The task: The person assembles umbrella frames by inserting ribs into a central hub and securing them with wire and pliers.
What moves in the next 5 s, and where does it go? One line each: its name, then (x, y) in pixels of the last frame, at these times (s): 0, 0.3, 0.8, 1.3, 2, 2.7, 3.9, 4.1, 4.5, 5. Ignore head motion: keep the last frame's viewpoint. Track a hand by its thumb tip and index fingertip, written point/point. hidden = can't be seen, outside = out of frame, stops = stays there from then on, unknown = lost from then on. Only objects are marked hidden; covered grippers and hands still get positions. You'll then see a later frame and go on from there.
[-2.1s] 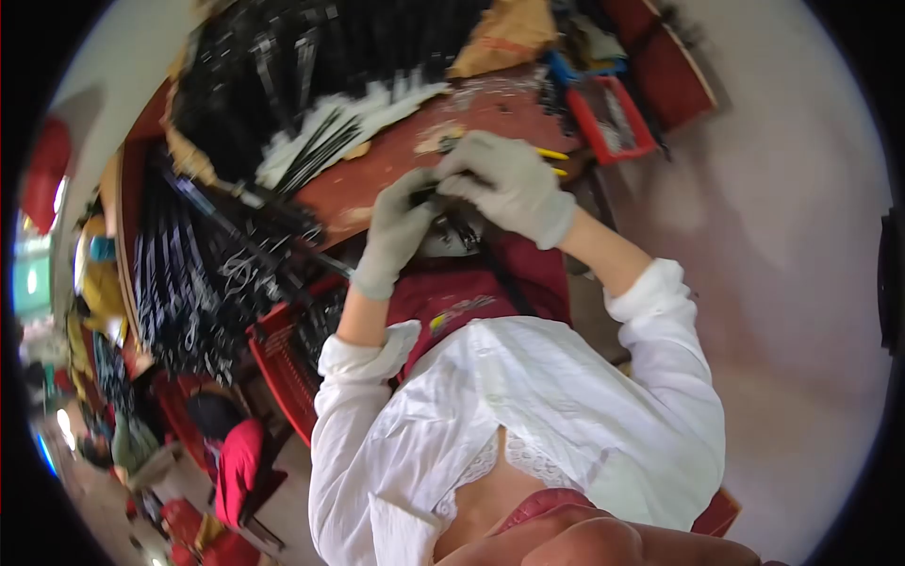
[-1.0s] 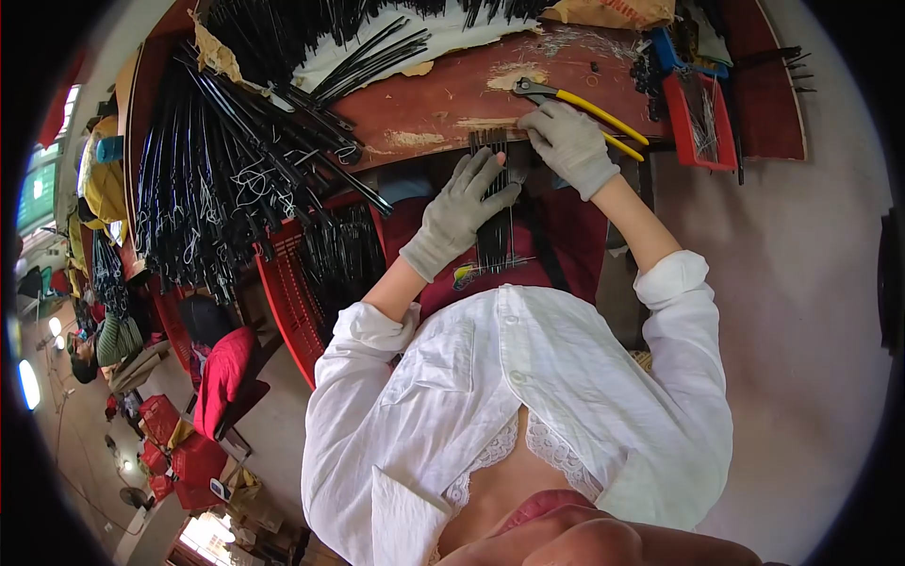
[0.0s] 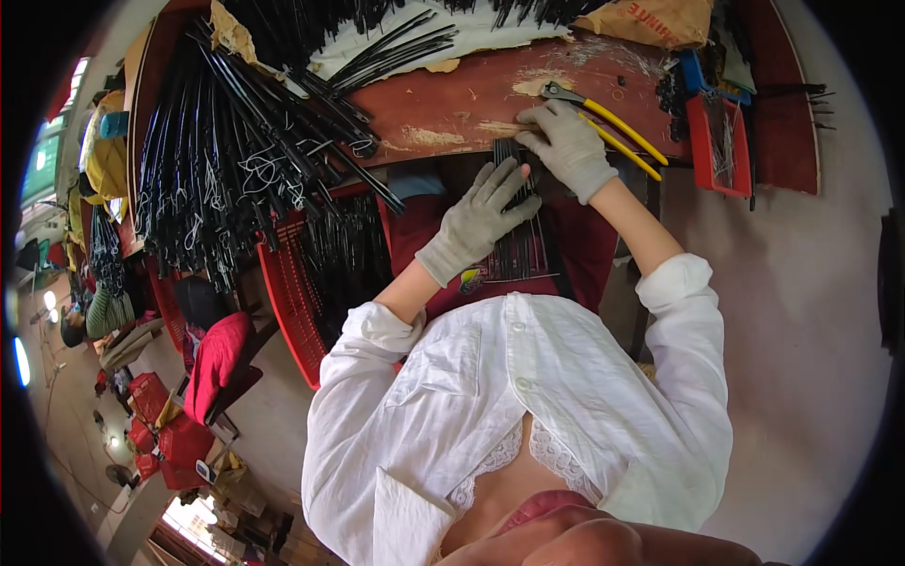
bundle of black umbrella ribs: (518, 212) (509, 215) (504, 218) (505, 102) (511, 109) (510, 109) (499, 84) (501, 93) (498, 99) (523, 102)
black umbrella shaft with hub: hidden hidden hidden hidden hidden (199, 151) outside outside outside outside
left hand: (510, 216)/(537, 201) (502, 216)/(532, 201) (503, 191)/(511, 168) (491, 219)/(513, 217) (339, 137)/(327, 101) (201, 151)/(213, 140) (464, 53)/(465, 18) (454, 70)/(474, 35) (448, 72)/(473, 38) (489, 63)/(520, 61)
right hand: (529, 135)/(523, 127) (548, 136)/(538, 127) (560, 234)/(558, 240) (536, 48)/(509, 44) (490, 117)/(481, 93) (487, 125)/(483, 101) (486, 91)/(497, 64) (494, 95)/(504, 76) (491, 107)/(509, 84) (508, 123)/(508, 103)

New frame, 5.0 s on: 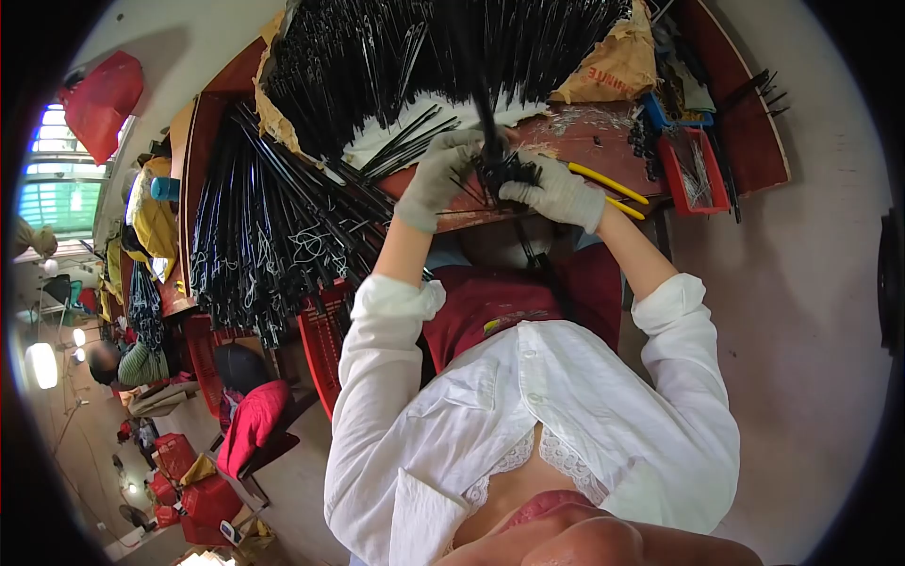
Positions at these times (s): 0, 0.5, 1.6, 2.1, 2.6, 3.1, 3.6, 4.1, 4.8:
yellow-handled pliers: (597, 181) (597, 181) (597, 181) (597, 181) (597, 181) (597, 181) (597, 181) (572, 174) (527, 207)
bundle of black umbrella ribs: (508, 175) (515, 177) (498, 174) (474, 185) (464, 200) (466, 197) (470, 196) (447, 182) (448, 185)
black umbrella shaft with hub: (479, 88) (475, 90) (473, 103) (380, 93) (363, 104) (386, 89) (381, 103) (403, 107) (408, 113)
left hand: (477, 150)/(501, 144) (482, 160)/(482, 136) (501, 191)/(502, 157) (422, 153)/(458, 143) (465, 165)/(437, 136) (478, 169)/(456, 131) (480, 169)/(465, 137) (470, 179)/(450, 161) (468, 191)/(453, 163)
right hand: (499, 193)/(500, 178) (499, 199)/(517, 176) (499, 201)/(500, 189) (466, 224)/(468, 163) (476, 184)/(480, 147) (479, 168)/(468, 148) (467, 170)/(465, 153) (586, 189)/(589, 169) (522, 215)/(512, 166)

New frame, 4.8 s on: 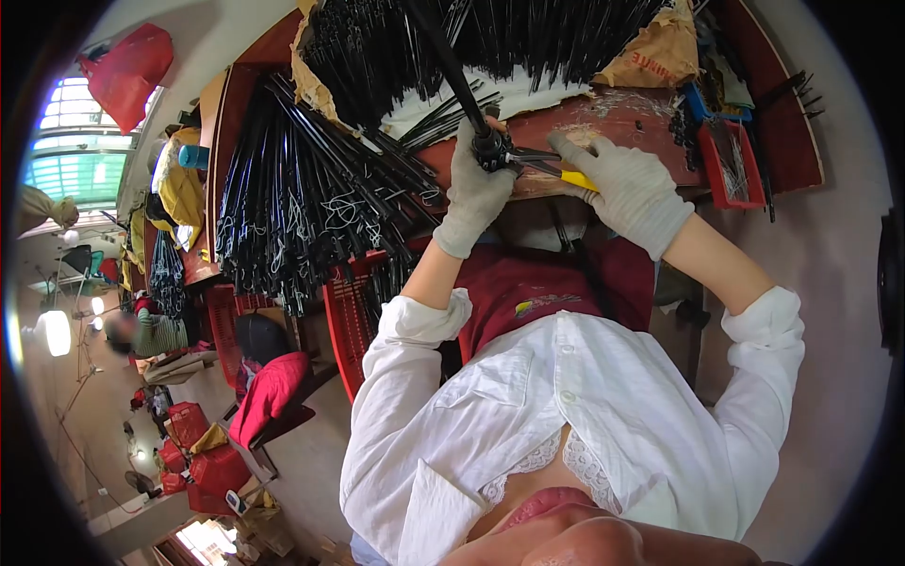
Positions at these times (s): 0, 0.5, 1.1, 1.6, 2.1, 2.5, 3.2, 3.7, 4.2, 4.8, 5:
yellow-handled pliers: (577, 177) (578, 191) (582, 200) (586, 185) (586, 185) (584, 176) (578, 178) (588, 209) (588, 184) (574, 164) (561, 178)
bundle of black umbrella ribs: (493, 154) (490, 162) (494, 164) (499, 161) (505, 159) (505, 153) (501, 160) (501, 164) (517, 168) (518, 171) (511, 173)
black umbrella shaft with hub: (455, 79) (430, 91) (413, 84) (425, 79) (451, 75) (454, 68) (432, 76) (421, 85) (431, 76) (402, 67) (402, 77)
left hand: (512, 162)/(500, 131) (520, 165)/(505, 140) (526, 170)/(511, 141) (525, 165)/(512, 137) (523, 170)/(515, 136) (526, 166)/(518, 133) (520, 173)/(508, 135) (526, 171)/(520, 141) (521, 166)/(522, 134) (514, 159)/(505, 123) (509, 156)/(497, 124)
right hand: (569, 188)/(560, 138) (592, 235)/(574, 207) (604, 245)/(590, 210) (608, 217)/(600, 155) (583, 212)/(568, 155) (580, 195)/(590, 173) (564, 187)/(565, 168) (579, 224)/(576, 222) (578, 201)/(583, 184) (570, 181)/(576, 164) (546, 192)/(555, 179)

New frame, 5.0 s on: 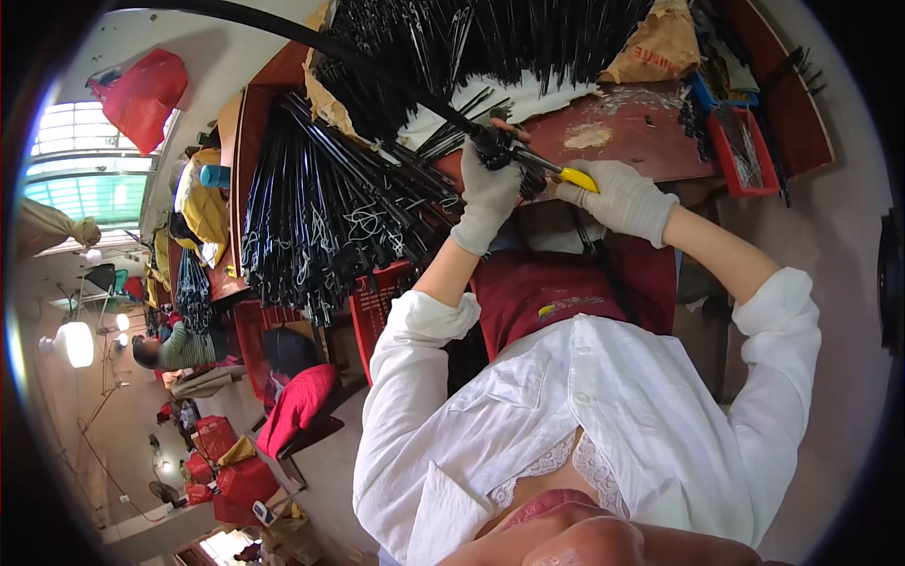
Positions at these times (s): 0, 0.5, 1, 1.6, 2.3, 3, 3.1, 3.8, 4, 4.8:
yellow-handled pliers: (574, 177) (586, 158) (620, 159) stops
bundle of black umbrella ribs: (525, 175) (519, 173) (599, 176) (577, 219) (571, 214) (577, 213) (574, 214) (568, 217) (562, 224) (569, 243)
black umbrella shaft with hub: (412, 89) (405, 86) (445, 257) (560, 186) (560, 183) (556, 190) (554, 186) (540, 192) (538, 198) (546, 217)
left hand: (521, 159)/(507, 128) (512, 151)/(493, 120) (578, 234)/(563, 189) (576, 206)/(560, 165) (565, 200)/(547, 164) (573, 202)/(554, 166) (570, 197)/(553, 164) (551, 203)/(543, 176) (551, 207)/(536, 181) (567, 233)/(555, 204)
right hand: (559, 191)/(568, 178) (588, 171)/(590, 147) (629, 170)/(606, 162) (568, 219)/(567, 190) (578, 211)/(578, 169) (576, 216)/(579, 168) (573, 212)/(575, 166) (583, 218)/(569, 176) (578, 223)/(561, 180) (585, 234)/(567, 190)

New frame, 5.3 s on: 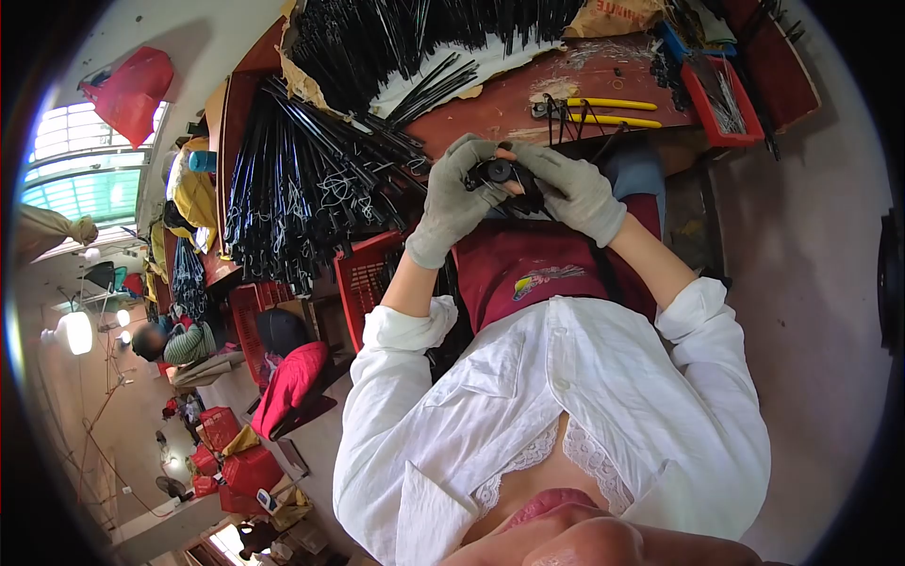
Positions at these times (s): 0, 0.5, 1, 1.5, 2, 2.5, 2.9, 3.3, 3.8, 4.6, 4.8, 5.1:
bundle of black umbrella ribs: (529, 194) (525, 189) (539, 186) (526, 195) (525, 188) (526, 182) (525, 188) (518, 185) (527, 193) (515, 169) (486, 166) (491, 169)
black umbrella shaft with hub: (498, 171) (500, 161) (529, 168) (512, 165) (510, 151) (518, 148) (509, 151) (500, 145) (506, 150) (490, 146) (454, 153) (468, 145)
left hand: (519, 188)/(505, 157) (520, 171)/(498, 147) (556, 177)/(516, 137) (508, 178)/(498, 129) (510, 161)/(500, 125) (526, 157)/(518, 132) (536, 163)/(515, 134) (522, 157)/(509, 123) (530, 159)/(518, 130) (509, 145)/(493, 133) (480, 141)/(465, 138) (497, 146)/(473, 132)
right hand: (547, 186)/(514, 144) (548, 185)/(521, 136) (542, 188)/(533, 149) (555, 181)/(543, 179) (544, 187)/(544, 177) (531, 183)/(541, 185) (529, 177)/(538, 177) (531, 176)/(532, 181) (527, 177)/(534, 179) (525, 162)/(523, 159) (590, 117)/(586, 103) (586, 130)/(583, 110)

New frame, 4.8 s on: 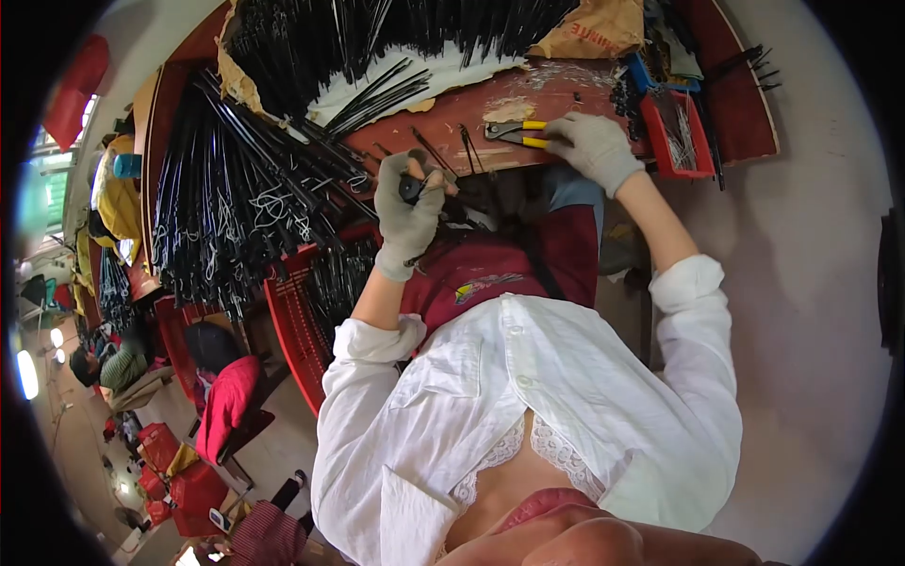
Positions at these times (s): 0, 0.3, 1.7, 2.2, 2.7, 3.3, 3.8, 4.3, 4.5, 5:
yellow-handled pliers: (540, 134) (531, 139) (554, 190) (539, 201) (527, 234) (524, 196) (519, 205) (540, 200) (541, 200) (545, 143)
bundle of black umbrella ribs: (447, 202) (452, 206) (482, 227) (471, 226) (458, 225) (467, 224) (472, 215) (483, 230) (484, 217) (456, 192)
black umbrella shaft with hub: (413, 187) (428, 179) (459, 199) (440, 206) (424, 208) (427, 200) (437, 199) (442, 206) (450, 198) (435, 173)
left hand: (441, 174)/(426, 170) (459, 181)/(435, 165) (500, 226)/(478, 159) (483, 242)/(483, 183) (465, 242)/(472, 189) (474, 237)/(475, 176) (475, 228)/(488, 177) (486, 229)/(484, 176) (496, 219)/(487, 168) (469, 163)/(456, 147)
right hand: (550, 148)/(546, 132) (544, 160)/(543, 139) (550, 214)/(528, 180) (544, 215)/(520, 173) (563, 261)/(527, 192) (569, 216)/(535, 158) (527, 213)/(509, 184) (574, 221)/(563, 163) (560, 225)/(567, 199) (552, 165)/(561, 129)

